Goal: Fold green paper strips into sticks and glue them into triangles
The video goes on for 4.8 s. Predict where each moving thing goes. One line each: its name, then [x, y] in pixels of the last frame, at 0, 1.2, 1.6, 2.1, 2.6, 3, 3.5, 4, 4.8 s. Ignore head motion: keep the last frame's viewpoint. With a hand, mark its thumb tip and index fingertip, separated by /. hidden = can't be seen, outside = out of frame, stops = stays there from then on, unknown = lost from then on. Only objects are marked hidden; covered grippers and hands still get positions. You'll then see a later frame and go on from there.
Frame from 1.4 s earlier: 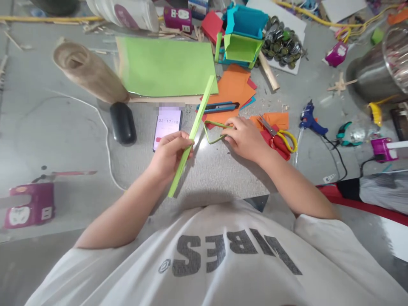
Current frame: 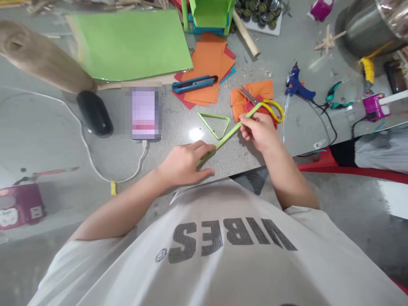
long green paper strip: [229, 134] [212, 134] [211, 129] [210, 131] [206, 137] [197, 102] [164, 117] [165, 121] [160, 122]
green paper triangle: [215, 125] [207, 120] [203, 115] [206, 119] [207, 120] [222, 70] [178, 92] [183, 99] [168, 100]
left hand: [211, 165]/[213, 153] [198, 139]/[204, 138] [197, 139]/[203, 137] [195, 138]/[200, 144] [178, 152]/[182, 144] [167, 123]/[153, 98] [154, 112]/[148, 107] [169, 125]/[156, 120] [165, 119]/[155, 118]
right hand: [233, 118]/[240, 120] [221, 125]/[217, 129] [218, 123]/[214, 127] [217, 127]/[212, 132] [219, 128]/[217, 134] [225, 108]/[217, 109] [190, 116]/[184, 121] [188, 122]/[182, 122] [182, 126]/[181, 124]

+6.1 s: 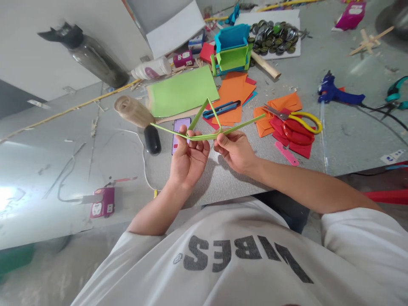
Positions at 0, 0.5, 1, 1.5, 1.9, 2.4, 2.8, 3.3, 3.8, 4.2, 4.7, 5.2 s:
long green paper strip: [205, 138] [204, 153] [209, 166] [207, 168] [211, 172] [213, 163] [213, 165] [215, 168] [203, 148] [203, 153] [199, 151] [214, 170]
green paper triangle: [207, 122] [201, 131] [201, 150] [201, 152] [208, 159] [211, 161] [210, 162] [212, 163] [201, 152] [199, 155] [222, 129] [222, 130]
left hand: [179, 127]/[186, 132] [180, 118]/[188, 139] [175, 111]/[191, 144] [174, 113]/[189, 146] [193, 133]/[197, 156] [210, 157]/[207, 163] [213, 152]/[209, 162] [211, 141]/[202, 150] [180, 119]/[184, 138] [168, 118]/[181, 134] [169, 119]/[171, 135] [186, 134]/[204, 149]
right hand: [214, 135]/[213, 142] [215, 156]/[216, 155] [218, 169]/[218, 163] [222, 160]/[217, 152] [217, 153]/[221, 158] [213, 161]/[221, 160] [211, 166]/[220, 158] [208, 153]/[216, 152] [208, 158]/[212, 166] [207, 167]/[219, 166] [233, 131]/[230, 130] [208, 151]/[209, 154]

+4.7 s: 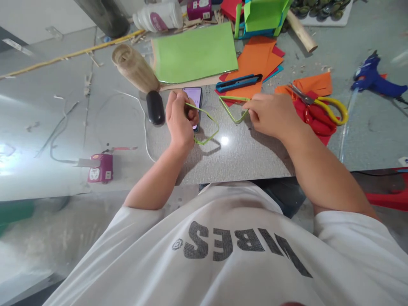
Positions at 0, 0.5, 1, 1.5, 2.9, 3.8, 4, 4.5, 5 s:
long green paper strip: [208, 128] [222, 150] [226, 147] [222, 143] [220, 139] [217, 133] stops
left hand: [180, 82]/[179, 104] [198, 104]/[215, 125] [179, 106]/[216, 115] [217, 112]/[213, 123] [226, 119]/[210, 119] [221, 107]/[208, 110] [221, 106]/[208, 110] [228, 112]/[215, 117] [226, 113]/[216, 116]
right hand: [247, 111]/[243, 110] [219, 127]/[219, 131] [222, 115]/[220, 120] [216, 128]/[215, 133] [223, 131]/[223, 132] [213, 146]/[218, 150] [214, 145]/[221, 151] [216, 146]/[222, 150] [215, 145]/[218, 150]

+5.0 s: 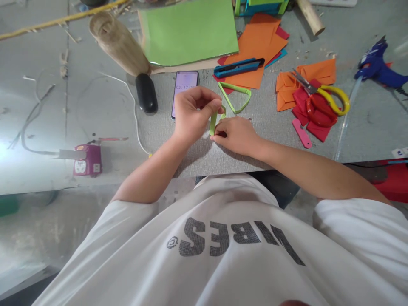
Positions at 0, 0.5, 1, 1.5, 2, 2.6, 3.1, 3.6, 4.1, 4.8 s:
left hand: [225, 100]/[214, 103] [223, 104]/[216, 108] [226, 104]/[215, 109] [225, 109]/[218, 113] [224, 106]/[217, 110] [230, 108]/[217, 109] [229, 109]/[221, 112] [227, 111]/[218, 112] [221, 110]/[216, 109] [220, 109]/[217, 109]
right hand: [213, 136]/[216, 141] [220, 115]/[226, 112] [221, 112]/[219, 121] [222, 118]/[223, 125] [227, 120]/[227, 125] [225, 121]/[223, 125] [227, 121]/[225, 124] [216, 132]/[222, 119] [224, 124]/[232, 119] [216, 158]/[209, 137]

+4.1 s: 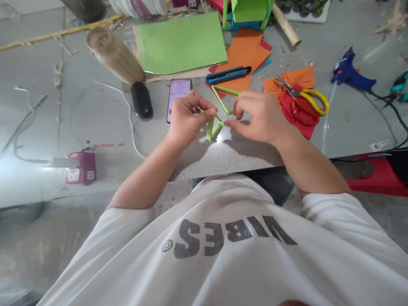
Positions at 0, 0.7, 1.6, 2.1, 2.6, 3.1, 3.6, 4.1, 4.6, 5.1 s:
long green paper strip: [214, 128] [210, 128] [207, 128] [226, 146] [227, 127] [223, 131] [224, 134] [225, 133] [225, 139] [228, 123]
left hand: [214, 114]/[209, 114] [213, 113]/[211, 113] [209, 114]/[204, 114] [226, 125]/[209, 125] [223, 117]/[219, 120] [220, 114]/[222, 118] [222, 118]/[224, 120] [224, 122]/[224, 124] [227, 124]/[222, 125] [216, 119]/[211, 119]
right hand: [218, 127]/[225, 122] [212, 160]/[205, 140] [210, 155]/[207, 143] [220, 131]/[226, 132] [218, 119]/[229, 119] [220, 120]/[229, 127] [217, 124]/[223, 117] [220, 120]/[221, 121] [220, 123]/[222, 122] [226, 110]/[235, 113]

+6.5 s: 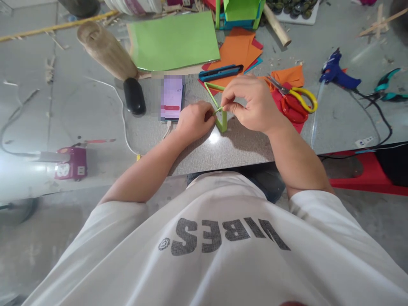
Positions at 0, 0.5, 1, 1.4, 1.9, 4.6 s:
long green paper strip: [221, 120] [226, 108] [231, 104] [232, 105] [227, 116] [217, 128]
blue hot glue gun: [335, 71] [335, 71] [335, 71] [335, 71] [335, 71] [360, 57]
left hand: [211, 118]/[209, 120] [211, 111]/[209, 108] [214, 112]/[207, 109] [214, 113]/[207, 113] [214, 121]/[212, 121] [226, 122]/[215, 132]
right hand: [215, 109]/[224, 110] [231, 91]/[240, 90] [245, 80]/[246, 79] [248, 77]/[249, 79] [223, 100]/[231, 102] [361, 72]/[346, 67]

